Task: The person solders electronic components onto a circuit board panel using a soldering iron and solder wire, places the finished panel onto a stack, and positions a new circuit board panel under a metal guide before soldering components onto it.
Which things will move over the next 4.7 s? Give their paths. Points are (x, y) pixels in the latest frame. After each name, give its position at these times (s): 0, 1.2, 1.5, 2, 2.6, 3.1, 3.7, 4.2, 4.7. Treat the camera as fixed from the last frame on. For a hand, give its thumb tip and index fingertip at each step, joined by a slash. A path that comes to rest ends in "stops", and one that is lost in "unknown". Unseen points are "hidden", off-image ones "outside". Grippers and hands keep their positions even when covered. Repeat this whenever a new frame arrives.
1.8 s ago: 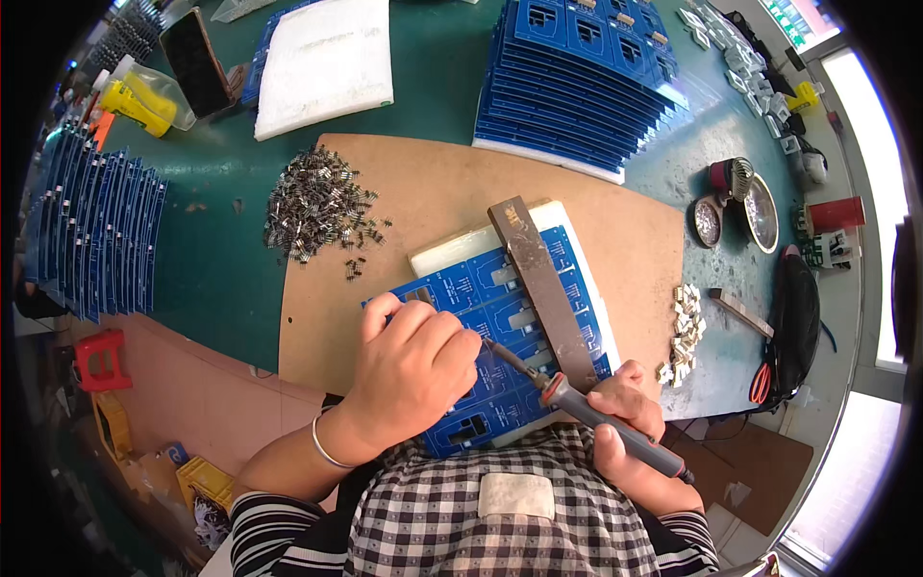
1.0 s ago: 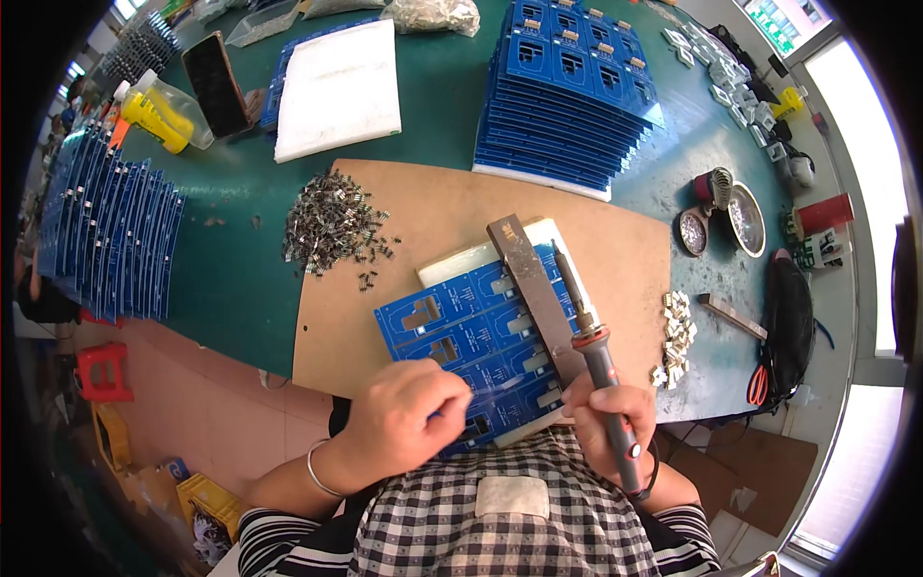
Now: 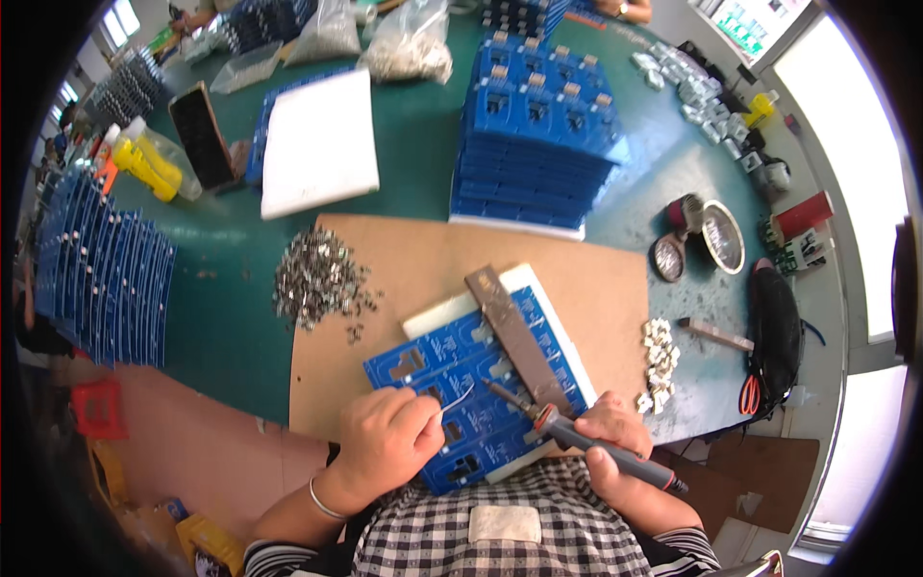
grey and red soldering iron: (577, 437) (568, 435) (564, 434) (564, 433) (562, 427) (580, 400) (554, 408) (549, 408) (544, 402)
thin solder wire: (457, 401) (460, 401) (461, 399) (462, 398) (463, 389) (441, 354) (450, 370) (450, 367) (449, 359)
left hand: (428, 412)/(426, 418) (430, 410)/(433, 417) (431, 410)/(437, 413) (436, 410)/(441, 407) (442, 402)/(443, 397) (416, 368)/(418, 364) (428, 381)/(425, 390) (431, 379)/(424, 388) (430, 371)/(425, 377)
right hand: (581, 453)/(576, 425) (582, 456)/(573, 429) (578, 456)/(569, 426) (576, 454)/(568, 425) (574, 448)/(566, 419) (588, 429)/(585, 394) (560, 430)/(557, 400) (554, 432)/(552, 400) (552, 428)/(550, 395)

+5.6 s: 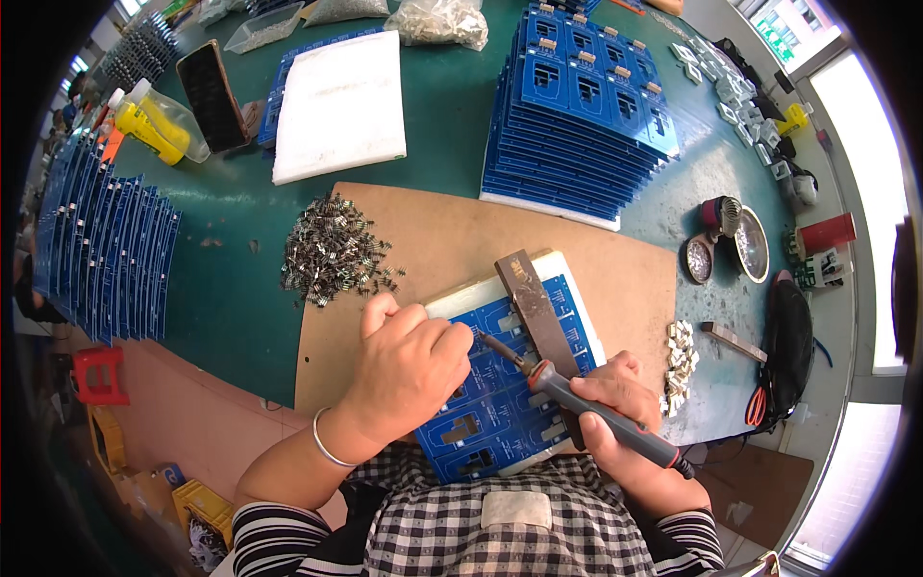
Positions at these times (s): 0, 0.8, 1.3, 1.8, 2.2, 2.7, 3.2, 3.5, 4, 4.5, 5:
grey and red soldering iron: (567, 392) (565, 386) (616, 386) (633, 378) (670, 350) (637, 355) (638, 355) (635, 356) (633, 351) (633, 345) (641, 358)
thin solder wire: hidden hidden (553, 423) (583, 421) (534, 313) (543, 313) (550, 307) (548, 303) hidden hidden hidden
left hand: (455, 345)/(453, 351) (452, 327)/(451, 335) (523, 430)/(526, 418) (546, 424)/(549, 419) (503, 325)/(505, 329) (513, 324)/(515, 326) (527, 316)/(521, 315) (525, 316)/(520, 313) (523, 311)/(517, 308) (526, 303)/(518, 298) (523, 306)/(520, 305)
right hand: (572, 422)/(573, 384) (571, 413)/(572, 380) (600, 466)/(617, 410) (605, 410)/(631, 401) (683, 365)/(668, 334) (645, 362)/(632, 341) (644, 362)/(632, 341) (640, 365)/(627, 339) (638, 359)/(626, 337) (638, 353)/(626, 330) (646, 365)/(632, 343)

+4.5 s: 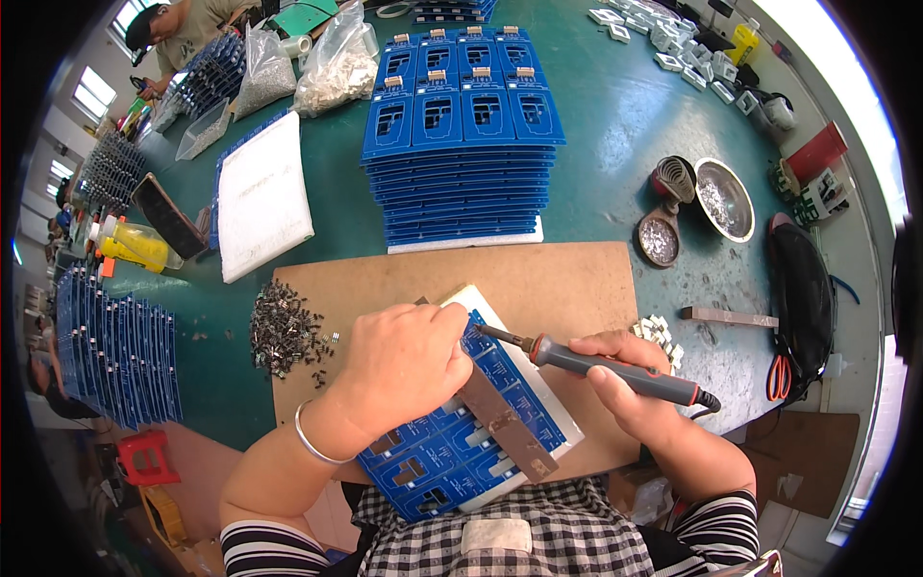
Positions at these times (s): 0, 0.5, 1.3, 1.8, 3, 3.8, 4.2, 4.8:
grey and red soldering iron: (580, 364) (593, 376) (591, 386) (586, 385) (594, 407) (611, 408) (608, 408) (603, 403)
thin solder wire: hidden hidden hidden hidden (534, 448) (473, 397) (476, 393) (476, 380)
left hand: (450, 343)/(442, 340) (441, 350)/(436, 350) (457, 356)/(451, 356) (457, 355)/(455, 350) (502, 452)/(499, 447) (446, 404)/(442, 405) (448, 401)/(444, 403) (448, 390)/(444, 391)
right hand: (584, 372)/(573, 347) (596, 384)/(583, 359) (594, 403)/(581, 369) (590, 399)/(577, 367) (556, 450)/(569, 427) (612, 418)/(600, 394) (612, 415)/(599, 393) (608, 412)/(595, 387)

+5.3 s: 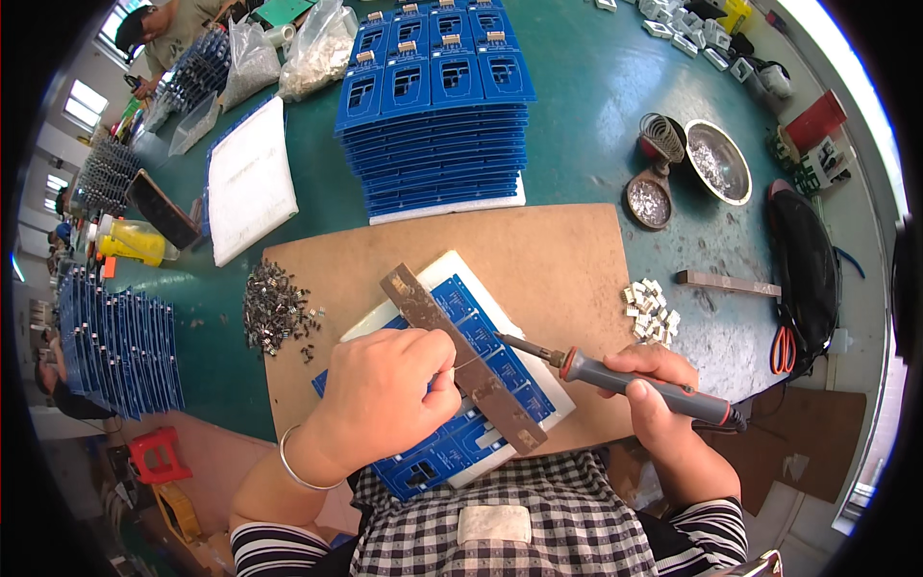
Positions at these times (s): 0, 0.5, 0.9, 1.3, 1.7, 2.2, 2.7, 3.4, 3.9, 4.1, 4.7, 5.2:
grey and red soldering iron: (609, 378) (602, 392) (598, 390) (594, 386) (621, 406) (618, 413) (614, 409) (619, 400) (624, 421) stops
thin solder wire: (461, 365) (476, 361) (476, 359) (475, 353) hidden hidden hidden hidden hidden hidden hidden (492, 376)
left hand: (439, 371)/(433, 371) (449, 369)/(441, 370) (449, 365)/(440, 369) (448, 362)/(443, 362) (462, 383)/(459, 382) (475, 387)/(472, 388) (478, 378)/(471, 383) (475, 370)/(468, 371) (480, 393)/(477, 396) (483, 390)/(476, 393) (487, 383)/(479, 383) (473, 386)/(470, 377)
right hand: (619, 388)/(602, 363) (607, 405)/(593, 376) (604, 402)/(589, 375) (599, 397)/(585, 370) (630, 415)/(616, 389) (625, 425)/(613, 398) (623, 421)/(610, 393) (629, 415)/(615, 384) (631, 435)/(620, 406) (627, 435)/(614, 406) (620, 431)/(608, 402) (631, 430)/(618, 400)

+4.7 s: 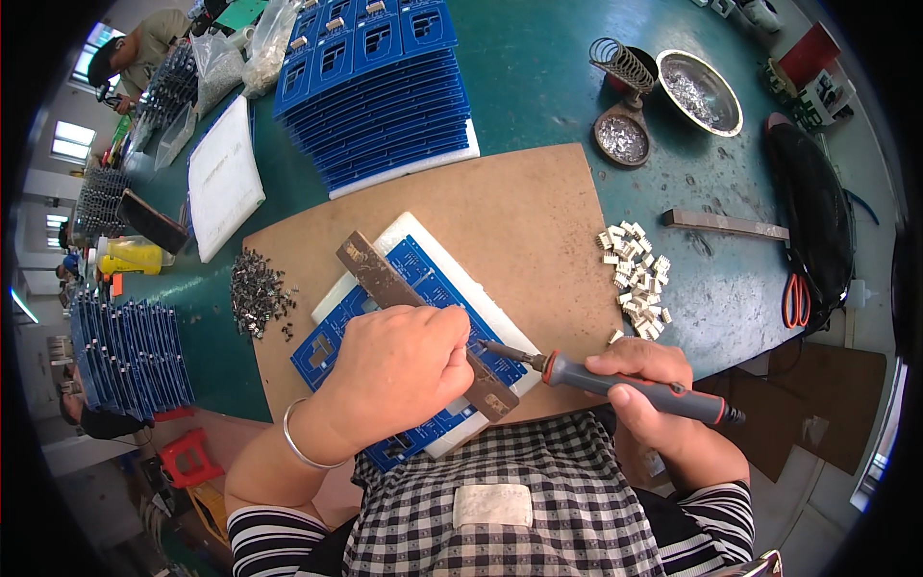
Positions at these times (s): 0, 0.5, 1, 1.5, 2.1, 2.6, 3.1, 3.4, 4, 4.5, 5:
grey and red soldering iron: (597, 382) (601, 383) (635, 412) (629, 410) (625, 409) (621, 404) (635, 399) (639, 419) (633, 421) stops
thin solder wire: hidden (452, 338) (489, 380) (488, 376) (493, 372) (492, 371) (491, 371) (494, 385) (503, 383) stops
left hand: (454, 346)/(444, 347) (432, 350)/(428, 341) (465, 394)/(458, 390) (470, 387)/(466, 384) (473, 373)/(467, 374) (473, 365)/(467, 365) (466, 370)/(467, 361) (470, 391)/(465, 390) (480, 387)/(474, 381) stops
right hand: (602, 396)/(587, 362) (614, 394)/(598, 360) (639, 421)/(626, 388) (627, 420)/(617, 388) (625, 417)/(613, 386) (621, 413)/(609, 382) (642, 410)/(623, 375) (645, 429)/(630, 395) (629, 428)/(618, 398) stops

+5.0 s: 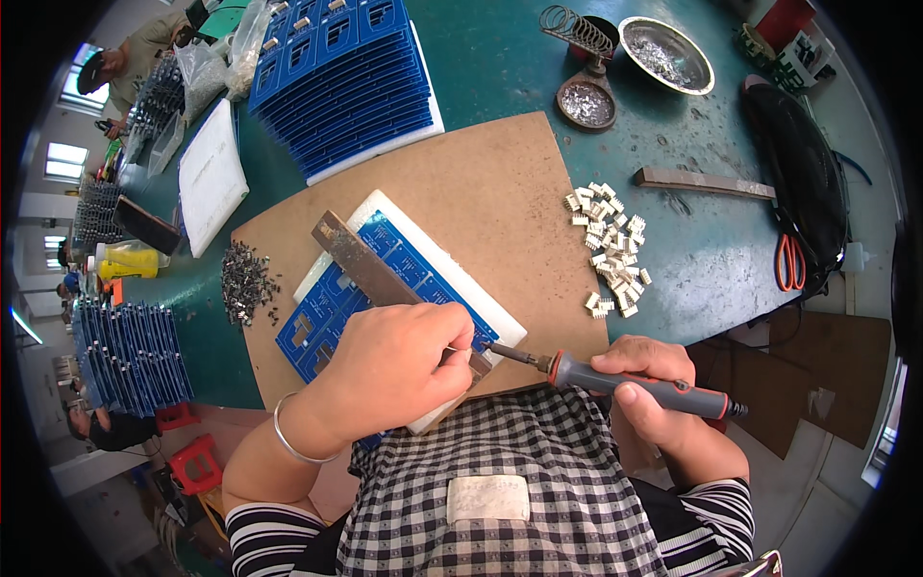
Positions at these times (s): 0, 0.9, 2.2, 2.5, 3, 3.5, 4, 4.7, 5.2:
grey and red soldering iron: (604, 382) (608, 385) (739, 200) stops
thin solder wire: (479, 351) (442, 335) hidden hidden hidden hidden hidden (161, 431) (186, 419)
blue circuit board panel: (388, 333) (388, 333) (388, 333) (385, 331) (373, 328) (325, 315) (234, 311) (50, 415) (65, 349)
flat brown metal bar: (398, 296) (398, 296) (398, 296) (401, 288) (485, 211) (522, 189) (524, 195) (524, 174) (527, 172)
left hand: (454, 357)/(451, 349) (414, 339)/(410, 336) (340, 449)/(352, 462) (329, 410)/(365, 410) (360, 412)/(369, 392) (335, 408)/(332, 388) (260, 396)/(254, 375) (68, 420)/(72, 418) (85, 398)/(76, 385)
right hand: (608, 394)/(593, 364) (614, 394)/(600, 366) (630, 286)/(619, 253) (415, 323)/(383, 255) (473, 222)/(476, 160) (523, 205)/(516, 119) (530, 220)/(522, 159) (535, 205)/(525, 150) (541, 206)/(529, 151)

